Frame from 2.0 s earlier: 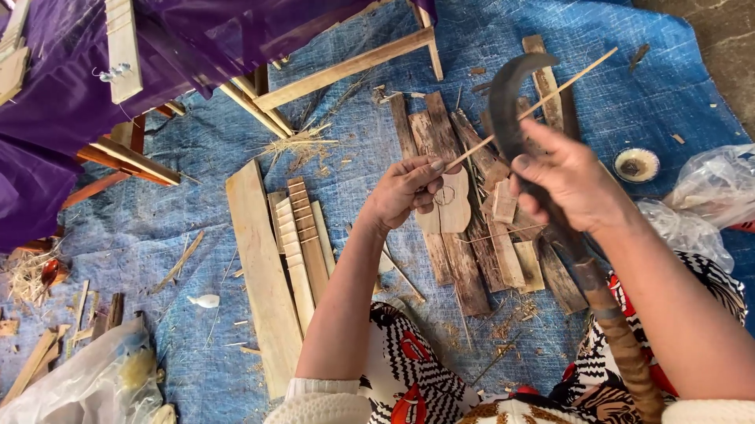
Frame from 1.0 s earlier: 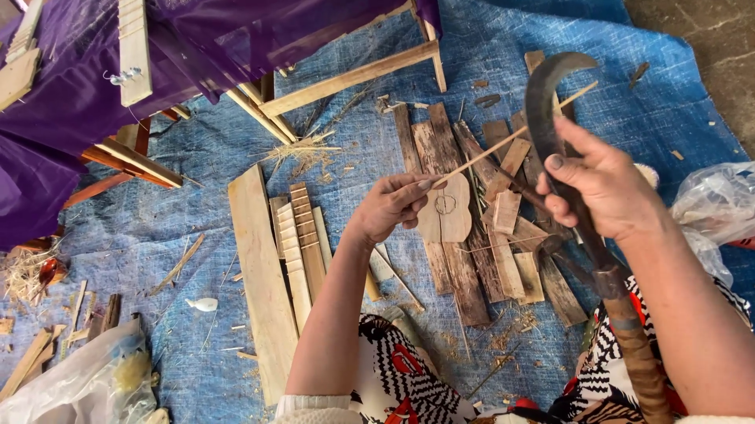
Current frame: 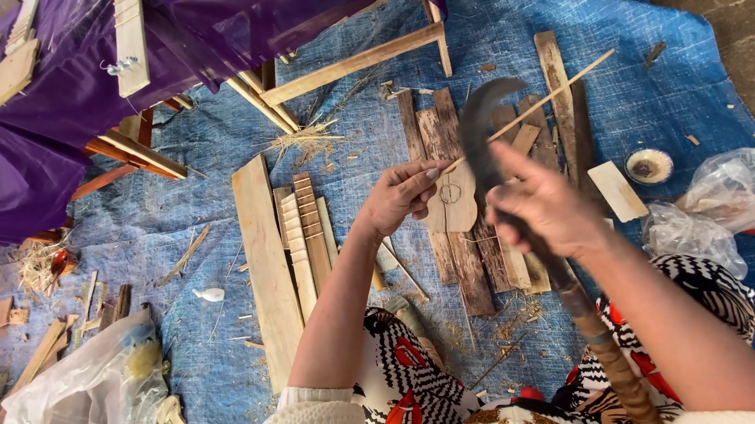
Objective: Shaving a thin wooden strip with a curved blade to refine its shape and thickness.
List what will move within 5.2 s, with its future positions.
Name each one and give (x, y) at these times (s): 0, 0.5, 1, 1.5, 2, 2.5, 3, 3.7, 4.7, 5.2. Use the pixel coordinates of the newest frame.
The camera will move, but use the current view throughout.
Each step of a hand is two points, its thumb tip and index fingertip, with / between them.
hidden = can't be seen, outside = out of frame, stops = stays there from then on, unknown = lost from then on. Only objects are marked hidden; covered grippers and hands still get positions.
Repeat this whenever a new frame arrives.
curved billhook with wooden handle: (551, 261) (571, 252) (543, 263) (524, 222) (516, 213) (526, 222) (534, 209) (546, 205) (558, 194) (550, 194)
thin wooden strip: (525, 114) (531, 118) (534, 112) (485, 78) (469, 84) (477, 85) (467, 99) (458, 103) (449, 110) (449, 107)
left hand: (433, 171)/(445, 163) (430, 176)/(447, 169) (435, 165)/(448, 157) (416, 138)/(424, 130) (402, 136)/(412, 127) (414, 134)/(422, 128) (402, 147)/(411, 146) (389, 152)/(397, 143) (388, 156)/(392, 153) (388, 158)/(390, 153)
right hand: (491, 187)/(498, 137) (521, 172)/(501, 123) (482, 195)/(479, 153) (449, 157)/(451, 119) (437, 155)/(439, 117) (439, 152)/(448, 108) (460, 137)/(461, 101) (478, 117)/(478, 82) (493, 110)/(496, 74) (487, 115)/(523, 53)

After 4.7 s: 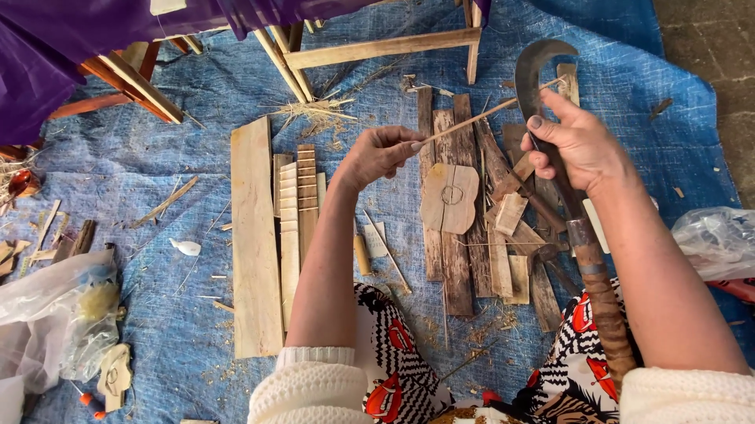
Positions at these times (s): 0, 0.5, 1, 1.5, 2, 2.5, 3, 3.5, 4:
curved billhook with wooden handle: (574, 212) (567, 211) (577, 205) (592, 203) (515, 254) (538, 236) (523, 247) (569, 221) (548, 230)
thin wooden strip: (490, 112) (491, 108) (485, 116) (468, 99) (527, 99) (516, 110) (532, 95) (502, 116) (494, 117)
left hand: (420, 144)/(423, 143) (419, 146)/(422, 142) (413, 150)/(418, 141) (407, 137)/(407, 143) (444, 140)/(450, 139) (437, 140)/(442, 140) (447, 145)/(450, 151) (419, 152)/(426, 152) (415, 152)/(420, 147)
right hand: (534, 120)/(537, 88) (527, 123)/(567, 74) (544, 112)/(552, 76) (568, 104)/(572, 66) (457, 173)/(472, 129) (491, 150)/(496, 114) (474, 164)/(466, 115) (536, 126)/(525, 94) (503, 138)/(516, 102)

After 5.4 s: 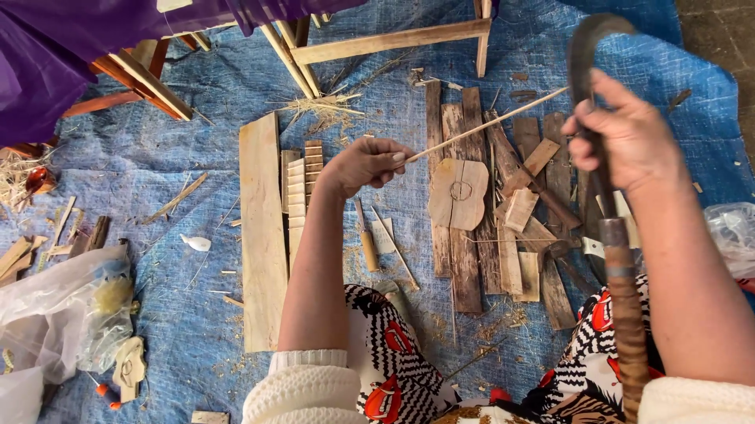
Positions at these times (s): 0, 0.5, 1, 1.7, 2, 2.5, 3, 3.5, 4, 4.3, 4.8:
curved billhook with wooden handle: (609, 212) (510, 254) (598, 213) (518, 250) (529, 244) (525, 245) (525, 249) (590, 217) (511, 257) (562, 233) (547, 239)
thin wooden strip: (486, 125) (523, 97) (481, 124) (528, 102) (530, 105) (511, 101) (517, 108) (468, 103) (527, 96) (518, 107) (510, 112)
left hand: (405, 156)/(412, 156) (440, 149)/(447, 152) (404, 157)/(416, 156) (443, 143)/(451, 144) (443, 142)/(451, 142) (433, 143)/(443, 139) (432, 141)/(441, 141) (401, 150)/(402, 153) (443, 146)/(447, 152) (431, 149)/(434, 153) (424, 152)/(426, 157)
right hand: (582, 105)/(577, 63) (454, 185)/(452, 134) (569, 108)/(559, 73) (467, 170)/(467, 135) (476, 159)/(477, 128) (469, 154)/(477, 117) (473, 167)/(473, 131) (566, 112)/(563, 68) (457, 180)/(466, 139) (524, 131)/(527, 99) (499, 144)/(501, 112)

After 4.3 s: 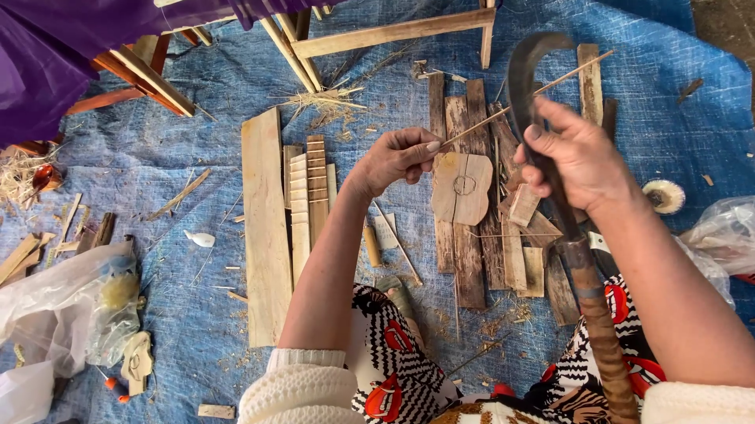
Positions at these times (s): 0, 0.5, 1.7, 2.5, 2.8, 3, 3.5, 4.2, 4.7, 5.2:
curved billhook with wooden handle: (570, 230) (554, 236) (517, 248) (576, 225) (519, 252) (536, 248) (608, 218) (541, 245) (638, 203) (592, 216)
thin wooden strip: (525, 100) (517, 105) (507, 100) (474, 102) (517, 84) (532, 89) (483, 103) (544, 103) (475, 108) (480, 92)
left hand: (435, 144)/(438, 148) (428, 148)/(430, 152) (437, 140)/(442, 146) (421, 137)/(425, 133) (444, 133)/(453, 129) (447, 134)/(456, 130) (416, 140)/(424, 142) (449, 143)/(455, 150) (407, 148)/(412, 152) (475, 117)/(463, 91)
right hand: (531, 125)/(535, 92) (505, 138)/(507, 105) (464, 162)/(468, 132) (544, 115)/(545, 87) (464, 170)/(472, 125) (485, 158)/(486, 122) (585, 105)/(580, 65) (496, 156)/(481, 136) (619, 108)/(621, 110) (474, 113)/(483, 125)

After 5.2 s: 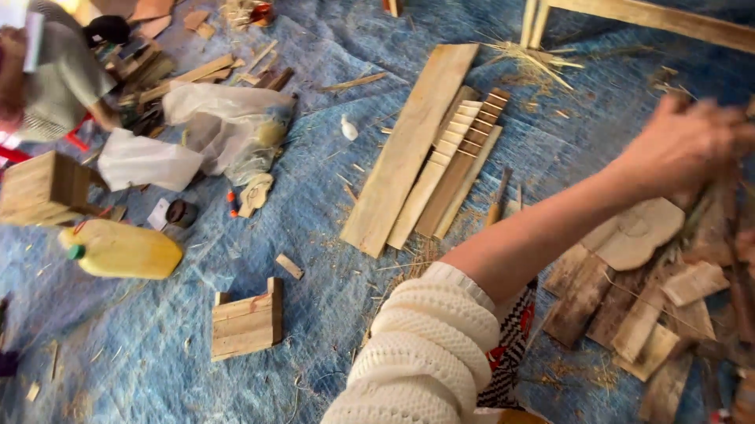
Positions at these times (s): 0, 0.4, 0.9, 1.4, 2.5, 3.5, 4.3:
left hand: (733, 168)/(749, 133) outside (741, 156)/(747, 161) outside (742, 179)/outside (707, 169)/(707, 172) (692, 161)/(692, 166)
right hand: (742, 163)/(738, 181) outside outside outside outside outside outside

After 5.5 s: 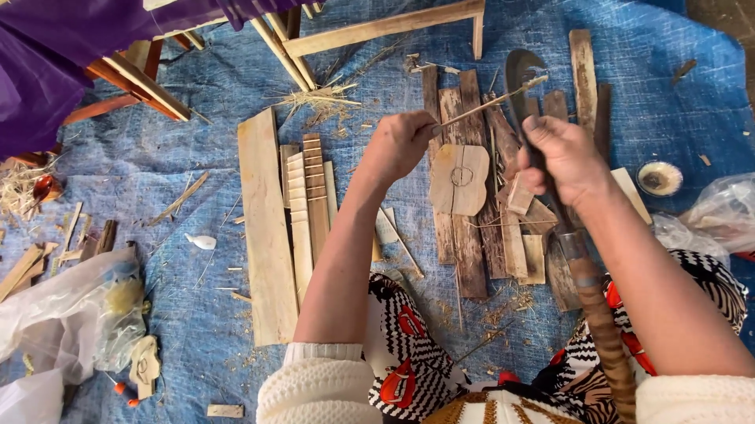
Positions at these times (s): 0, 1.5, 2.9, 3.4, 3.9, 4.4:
curved billhook with wooden handle: (565, 226) (610, 222) (587, 233) (586, 231) (548, 251) (565, 244)
thin wooden strip: (490, 104) (509, 105) (519, 106) (516, 107) (538, 106) (529, 104)
left hand: (432, 128)/(435, 135) (451, 133)/(452, 136) (449, 132)/(455, 124) (444, 139)/(449, 134) (460, 136)/(470, 136) (455, 135)/(462, 130)
right hand: (529, 119)/(526, 136) (576, 128)/(561, 85) (549, 133)/(548, 100) (550, 129)/(536, 102) (496, 163)/(499, 125) (514, 148)/(524, 108)

